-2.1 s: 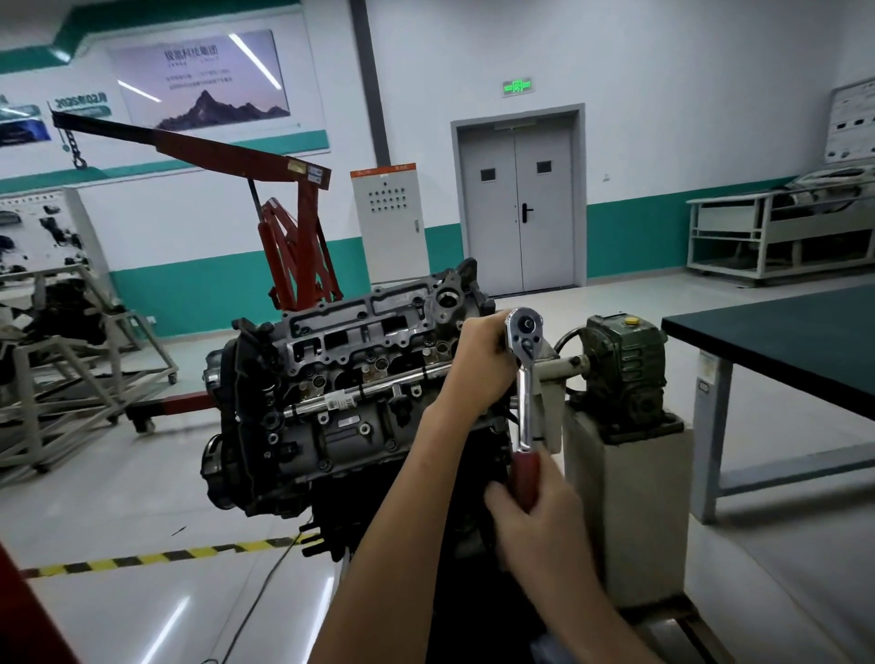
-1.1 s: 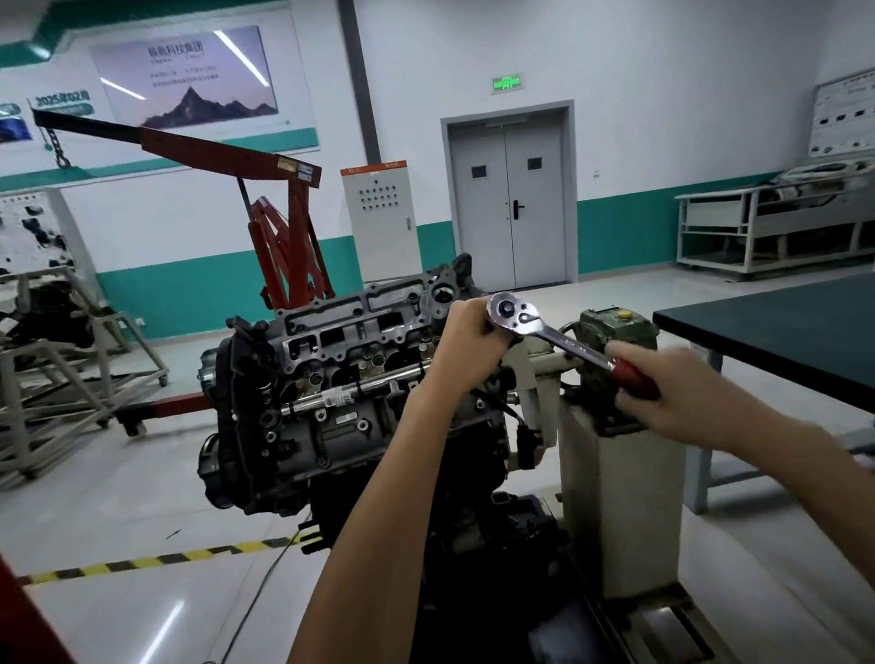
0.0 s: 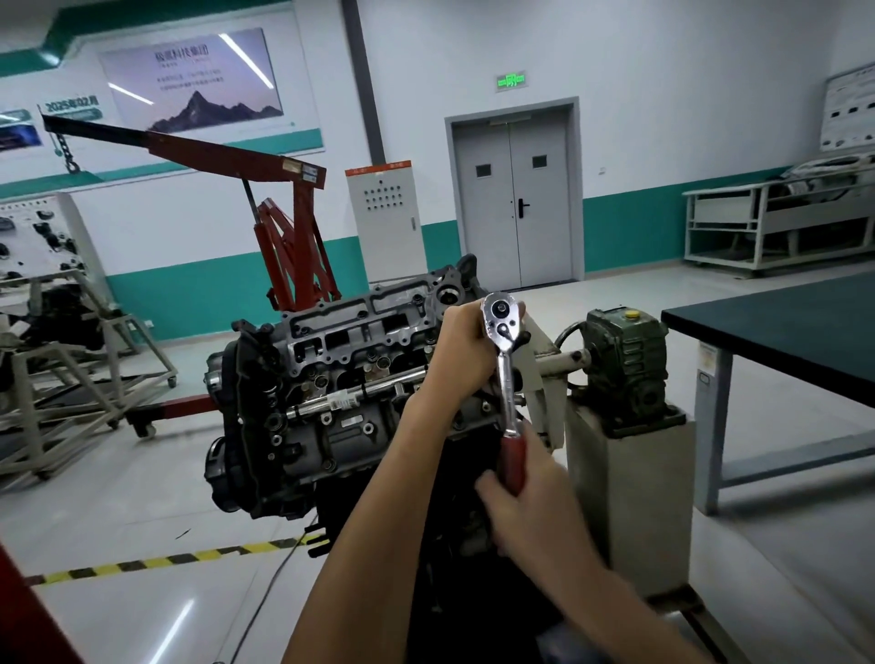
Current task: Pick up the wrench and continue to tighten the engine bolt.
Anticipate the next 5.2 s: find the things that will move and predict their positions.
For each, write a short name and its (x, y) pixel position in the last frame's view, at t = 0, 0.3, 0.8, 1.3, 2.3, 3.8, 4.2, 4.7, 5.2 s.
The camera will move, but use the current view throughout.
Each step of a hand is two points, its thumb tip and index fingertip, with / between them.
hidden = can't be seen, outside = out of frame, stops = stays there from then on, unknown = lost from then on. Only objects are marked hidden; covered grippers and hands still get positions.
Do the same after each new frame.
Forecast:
chrome ratchet wrench with red handle: (510, 411) (597, 369) (582, 393) (511, 415) (583, 371) (556, 404) (588, 384) (521, 417) (523, 425)
left hand: (518, 307)/(499, 338) (513, 328)/(515, 341) (518, 327)/(519, 347) (510, 326)/(503, 345) (509, 320)/(520, 340) (517, 302)/(500, 349) (524, 312)/(511, 341) (510, 298)/(502, 337) (517, 292)/(504, 338)
right hand: (474, 469)/(484, 442) (611, 412)/(598, 386) (582, 457)/(576, 427) (477, 477)/(487, 465) (599, 420)/(587, 394) (542, 457)/(561, 466) (587, 430)/(605, 432) (495, 470)/(512, 482) (488, 469)/(509, 487)

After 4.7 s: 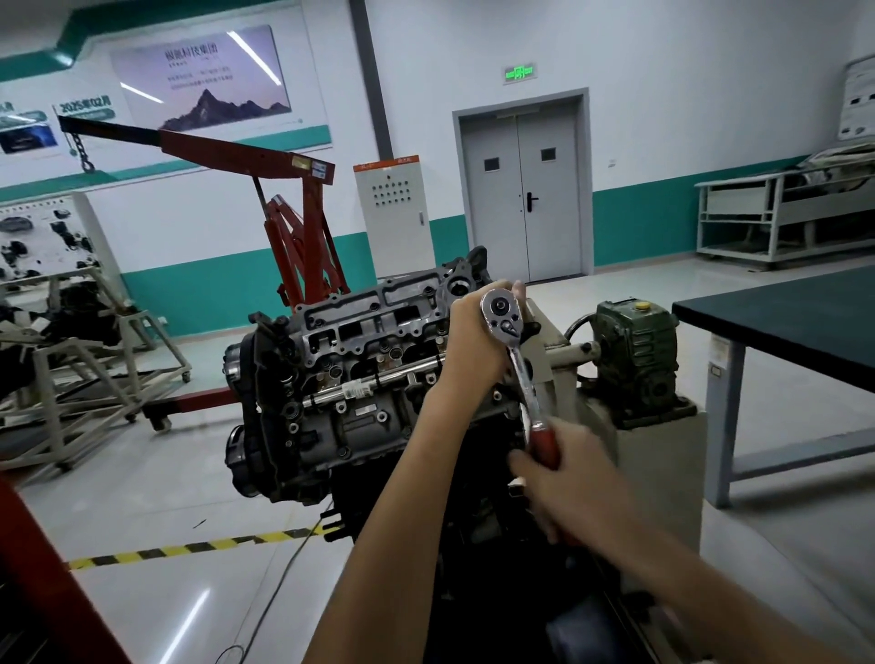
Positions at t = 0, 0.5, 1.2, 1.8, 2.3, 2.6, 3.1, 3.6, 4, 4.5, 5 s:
chrome ratchet wrench with red handle: (532, 403) (534, 409) (499, 439) (566, 397) (594, 369) (523, 421) (575, 376) (594, 365) (524, 413) (507, 406) (563, 396)
left hand: (521, 287)/(513, 325) (528, 281)/(515, 326) (494, 300)/(489, 347) (514, 293)/(513, 335) (529, 304)/(510, 340) (519, 286)/(513, 333) (521, 282)/(517, 312) (536, 295)/(516, 335) (532, 290)/(511, 333) (467, 303)/(461, 349) (530, 274)/(512, 323)
right hand: (507, 453)/(524, 465) (500, 452)/(522, 468) (472, 480)/(485, 493) (559, 437)/(573, 447) (597, 404)/(596, 405) (488, 478)/(492, 480) (569, 405)/(590, 419) (591, 401)/(602, 410) (493, 452)/(509, 469) (517, 444)/(526, 443) (553, 437)/(577, 450)

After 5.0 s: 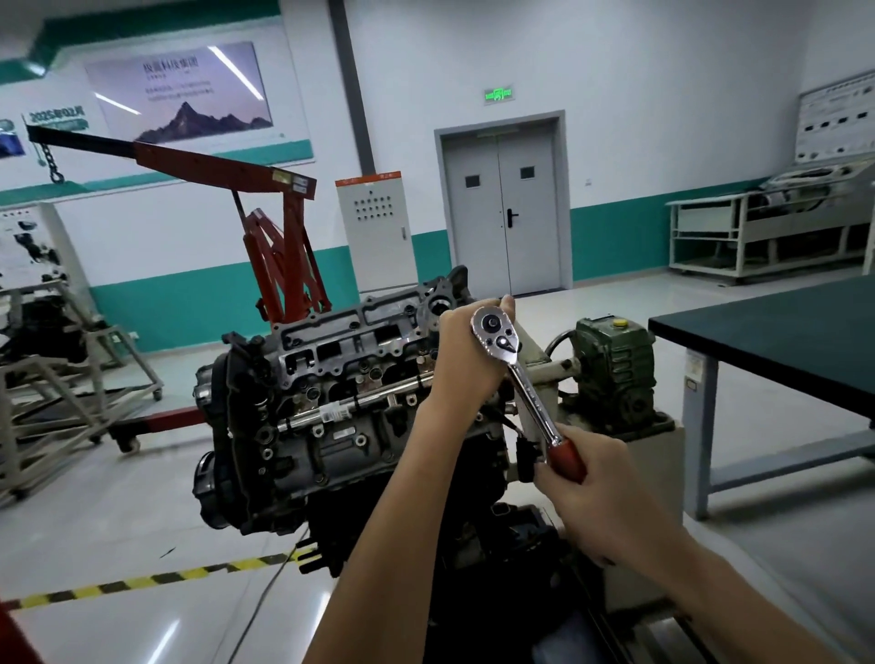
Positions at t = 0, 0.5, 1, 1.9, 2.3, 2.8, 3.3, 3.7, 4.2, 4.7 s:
chrome ratchet wrench with red handle: (544, 420) (529, 409) (544, 404) (513, 417) (536, 416) (575, 372) (552, 404) (497, 421) (540, 408) (577, 375)
left hand: (510, 296)/(491, 347) (516, 305)/(500, 344) (505, 321)/(495, 351) (508, 319)/(497, 347) (507, 329)/(502, 353) (502, 332)/(492, 353) (510, 326)/(497, 354) (502, 334)/(499, 352) stops
right hand: (535, 463)/(559, 477) (516, 451)/(533, 467) (530, 446)/(539, 450) (492, 462)/(505, 468) (519, 458)/(525, 454) (583, 398)/(582, 395) (545, 449)/(551, 446) (464, 467)/(474, 472) (527, 453)/(531, 448) (587, 408)/(583, 399)

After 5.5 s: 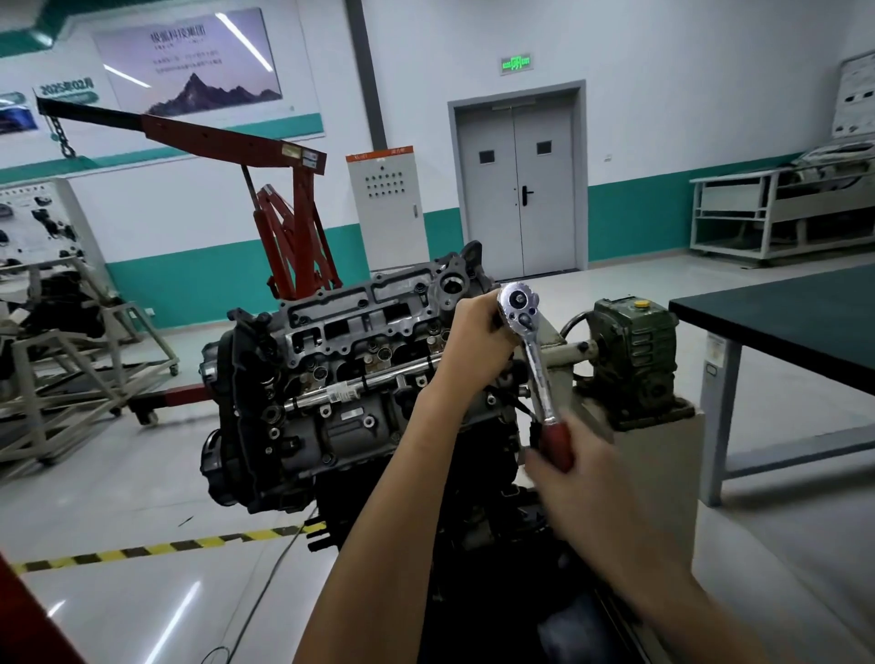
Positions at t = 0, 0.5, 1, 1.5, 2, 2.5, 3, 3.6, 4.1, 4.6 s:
chrome ratchet wrench with red handle: (545, 401) (597, 364) (593, 377) (531, 403) (510, 408) (569, 396) (601, 363) (610, 349) (548, 403) (504, 404)
left hand: (518, 315)/(519, 329) (515, 318)/(516, 334) (519, 321)/(526, 331) (517, 316)/(516, 332) (525, 316)/(504, 334) (523, 320)/(521, 333) (513, 318)/(510, 335) (518, 321)/(508, 336) (518, 321)/(515, 334) (519, 315)/(499, 341)
right hand: (521, 452)/(536, 453) (604, 403)/(606, 395) (589, 429)/(581, 418) (500, 455)/(508, 452) (471, 461)/(486, 466) (551, 447)/(559, 436) (611, 409)/(597, 397) (630, 391)/(620, 384) (523, 462)/(524, 448) (465, 462)/(474, 460)

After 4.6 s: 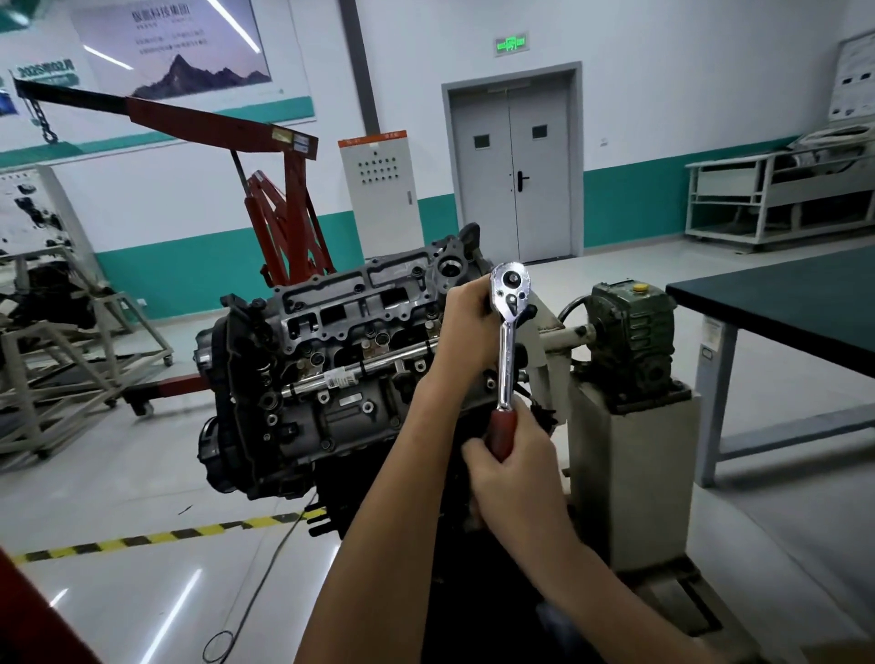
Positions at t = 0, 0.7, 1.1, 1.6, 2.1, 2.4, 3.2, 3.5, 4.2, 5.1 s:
chrome ratchet wrench with red handle: (506, 386) (535, 385) (559, 379) (604, 342) (608, 347) (541, 384) (533, 387) (602, 348) (579, 373) (538, 386)
left hand: (520, 297)/(500, 324) (517, 302)/(512, 321) (517, 303)/(516, 319) (515, 304)/(510, 318) (523, 300)/(519, 318) (524, 306)/(521, 317) (515, 304)/(514, 319) (524, 300)/(521, 318) stops
right hand: (467, 445)/(477, 442) (503, 441)/(507, 428) (536, 436)/(543, 416) (614, 386)/(604, 369) (613, 400)/(603, 383) (511, 444)/(517, 434) (503, 444)/(505, 426) (608, 395)/(593, 371) (564, 424)/(571, 406) (504, 446)/(510, 432)

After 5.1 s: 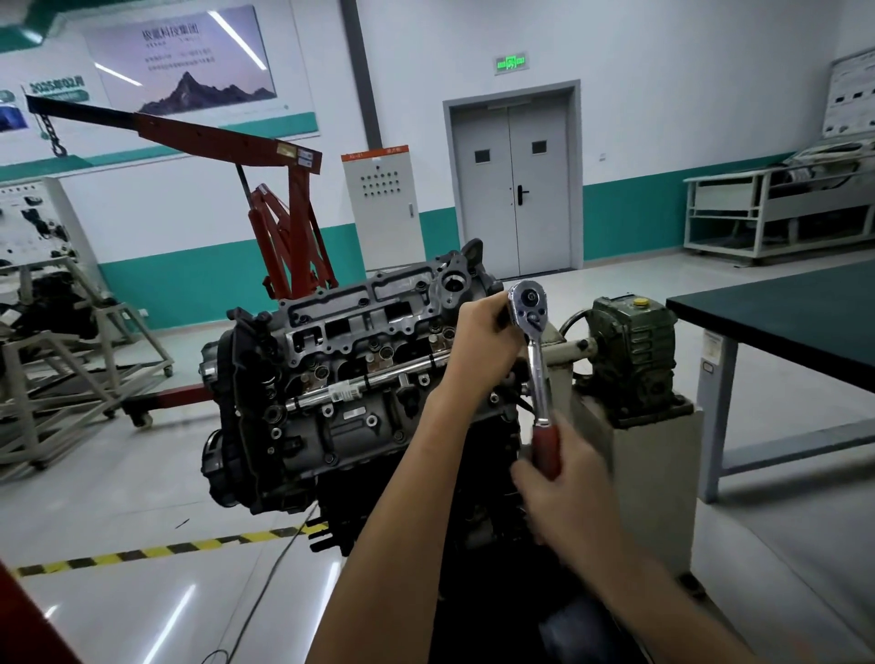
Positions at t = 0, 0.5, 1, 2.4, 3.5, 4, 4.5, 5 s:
chrome ratchet wrench with red handle: (541, 401) (524, 405) (567, 396) (519, 400) (590, 383) (618, 351) (576, 389) (520, 402)
right hand: (508, 460)/(514, 447) (489, 463)/(501, 460) (549, 453)/(561, 443) (478, 458)/(488, 456) (584, 436)/(578, 408) (631, 401)/(619, 378) (568, 450)/(561, 425) (482, 459)/(492, 455)

